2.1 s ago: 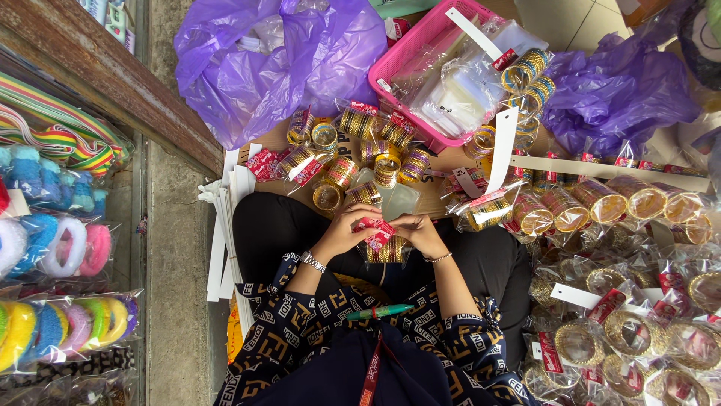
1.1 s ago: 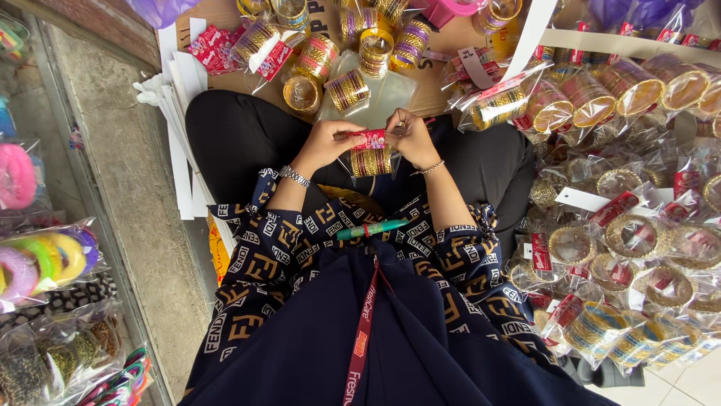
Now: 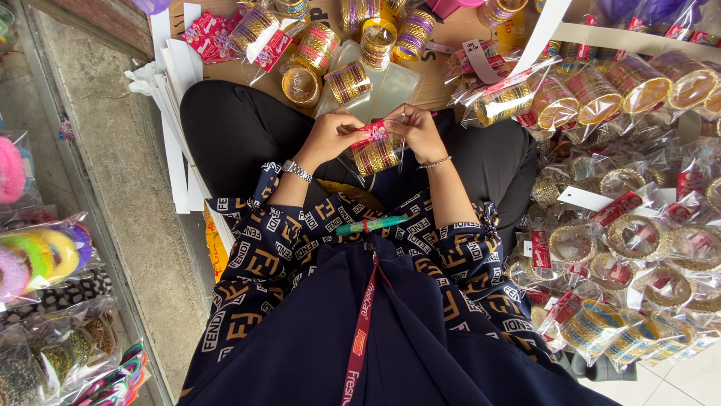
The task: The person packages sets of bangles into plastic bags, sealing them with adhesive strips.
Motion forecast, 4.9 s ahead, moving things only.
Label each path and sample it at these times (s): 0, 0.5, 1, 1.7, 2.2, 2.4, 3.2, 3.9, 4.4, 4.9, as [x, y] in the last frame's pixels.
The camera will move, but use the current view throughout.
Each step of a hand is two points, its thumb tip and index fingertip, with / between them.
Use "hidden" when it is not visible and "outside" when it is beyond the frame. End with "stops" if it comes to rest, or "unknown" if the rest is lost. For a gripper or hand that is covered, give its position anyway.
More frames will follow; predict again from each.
bagged gold bangle set: [374, 153] [376, 155] [382, 149] [367, 135] [376, 136] [379, 141] [392, 167] [385, 132] [348, 88] [369, 109]
red header label: [370, 134] [368, 136] [373, 128] [361, 115] [369, 120] [374, 127] [379, 122] [383, 117] [337, 65] [361, 89]
small metal stapler: hidden hidden hidden hidden [417, 107] [406, 111] [409, 115] [451, 102] [394, 117] hidden
left hand: [368, 134]/[367, 126] [373, 138]/[370, 130] [375, 138]/[373, 126] [358, 122]/[355, 113] [372, 125]/[372, 119] [376, 130]/[379, 127] [392, 147]/[392, 142] [361, 124]/[364, 117] [323, 81]/[319, 76] [338, 94]/[339, 83]
right hand: [383, 123]/[387, 118] [375, 134]/[377, 123] [379, 127]/[383, 119] [422, 132]/[418, 118] [410, 102]/[418, 98] [394, 109]/[403, 102] [409, 111]/[403, 117] [442, 94]/[449, 92] [393, 122]/[400, 102] [371, 128]/[384, 85]

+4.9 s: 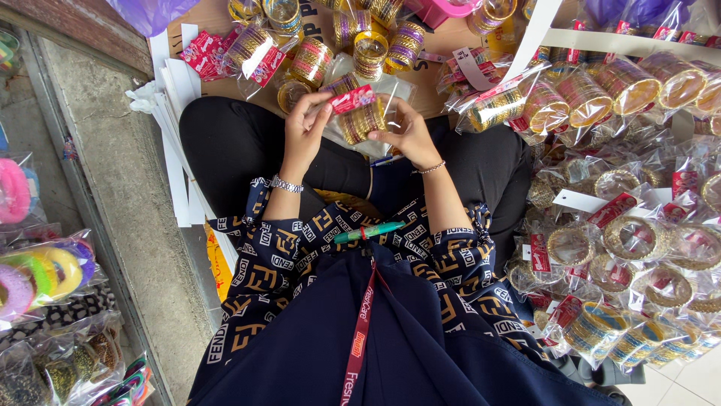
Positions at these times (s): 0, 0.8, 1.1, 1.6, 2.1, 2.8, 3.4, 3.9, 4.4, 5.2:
bagged gold bangle set: [360, 118] [419, 54] stops
red header label: [353, 99] [445, 47] stops
gold and purple bangle set: [341, 86] [341, 86] [345, 95] [365, 110] [343, 97] [339, 95] [344, 98] [356, 94] [358, 100] [358, 100]
clear plastic bag: hidden hidden hidden hidden hidden [377, 114] [373, 110] [386, 122] [373, 109] [360, 171]
left hand: [330, 105]/[331, 94] [331, 114]/[318, 94] [350, 113]/[328, 78] [370, 135]/[358, 92] [348, 114]/[335, 79] [359, 129]/[364, 93] [361, 136]/[364, 112] [360, 132]/[369, 115] [337, 102]/[329, 82] [358, 135]/[363, 126]
right hand: [364, 137]/[376, 95] [394, 101]/[387, 109] [385, 112]/[380, 113] [378, 110]/[389, 91] [409, 124]/[409, 106] [378, 121]/[392, 101] [380, 116]/[387, 103] [397, 114]/[392, 102] [392, 110]/[426, 73] [367, 136]/[365, 117]

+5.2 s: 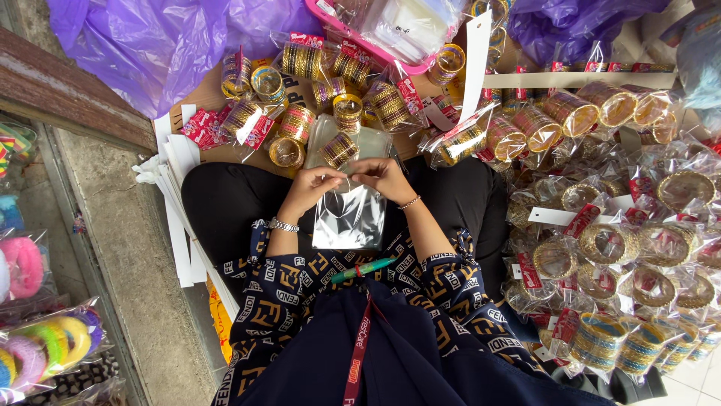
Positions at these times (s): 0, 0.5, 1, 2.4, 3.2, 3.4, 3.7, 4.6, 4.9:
gold and purple bangle set: [339, 150] [339, 150] [339, 150] [363, 138] [357, 152] [359, 148] [362, 148] [359, 149] [353, 151]
clear plastic bag: [348, 212] [344, 200] [352, 169] [327, 161] [330, 157] [325, 147] [324, 148] [337, 146] [336, 149]
left hand: [343, 180]/[346, 172] [332, 168]/[327, 146] [331, 167]/[327, 156] [301, 157]/[304, 153] [311, 161]/[314, 153] [318, 172]/[296, 129] [326, 190]/[316, 141] [293, 149]/[304, 127] [288, 150]/[301, 128]
right hand: [351, 181]/[347, 164] [366, 165]/[363, 158] [377, 151]/[376, 148] [383, 144]/[385, 143] [374, 151]/[372, 139] [375, 142]/[377, 122] [383, 139]/[382, 130] [363, 152]/[374, 132] [359, 159]/[367, 131]

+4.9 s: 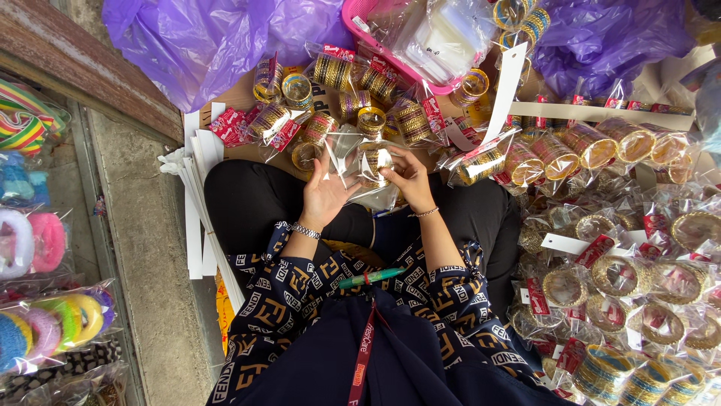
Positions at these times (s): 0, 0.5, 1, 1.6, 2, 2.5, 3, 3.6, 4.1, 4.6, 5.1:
gold and purple bangle set: [375, 162] [373, 162] [373, 159] [368, 165] [364, 171] [359, 174] [361, 176] [355, 181] [353, 184] [352, 186] [355, 189]
clear plastic bag: [359, 159] [359, 160] [362, 154] [367, 164] [368, 169] [369, 176] [371, 179] [372, 181] [369, 186] stops
left hand: [314, 156]/[328, 135] [311, 157]/[326, 137] [317, 153]/[327, 135] [362, 183]/[335, 140] [368, 194]/[341, 139] [369, 196]/[346, 143] [366, 198]/[346, 149] [356, 173]/[346, 152] [363, 183]/[352, 159] [361, 179]/[357, 159] [375, 189]/[369, 174]
right hand: [380, 171]/[389, 145] [385, 167]/[390, 149] [376, 175]/[392, 144] [371, 180]/[377, 162] [376, 180]/[381, 155] [373, 179]/[378, 163] [370, 196]/[376, 164] [367, 198]/[371, 177] [368, 201]/[368, 183] [374, 197]/[367, 169] [367, 202]/[366, 169]

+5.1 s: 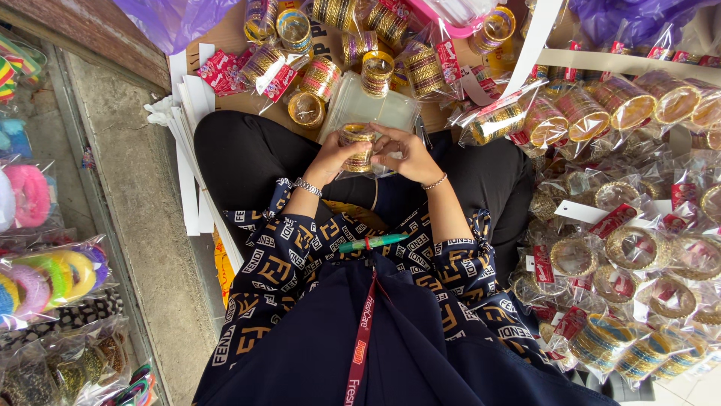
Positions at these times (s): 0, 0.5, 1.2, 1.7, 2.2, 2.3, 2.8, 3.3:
gold and purple bangle set: [357, 148] [342, 133] [343, 123] [340, 122] [349, 126] [350, 126] [373, 127] [370, 109]
clear plastic bag: [371, 150] [361, 127] [353, 110] [350, 112] [356, 112] [357, 112] [373, 109] [369, 97]
left hand: [378, 149]/[372, 131] [343, 122]/[346, 109] [337, 112]/[335, 103] [335, 114]/[332, 110] [353, 120]/[344, 106] [351, 118]/[343, 105] [351, 104]/[352, 94] [334, 90]/[337, 93]
right hand: [370, 163]/[369, 125] [405, 136]/[416, 88] [367, 137]/[372, 128] [368, 132]/[370, 131] [373, 127]/[373, 116] [376, 125]/[374, 116] [399, 112]/[395, 108] [405, 97]/[400, 95]

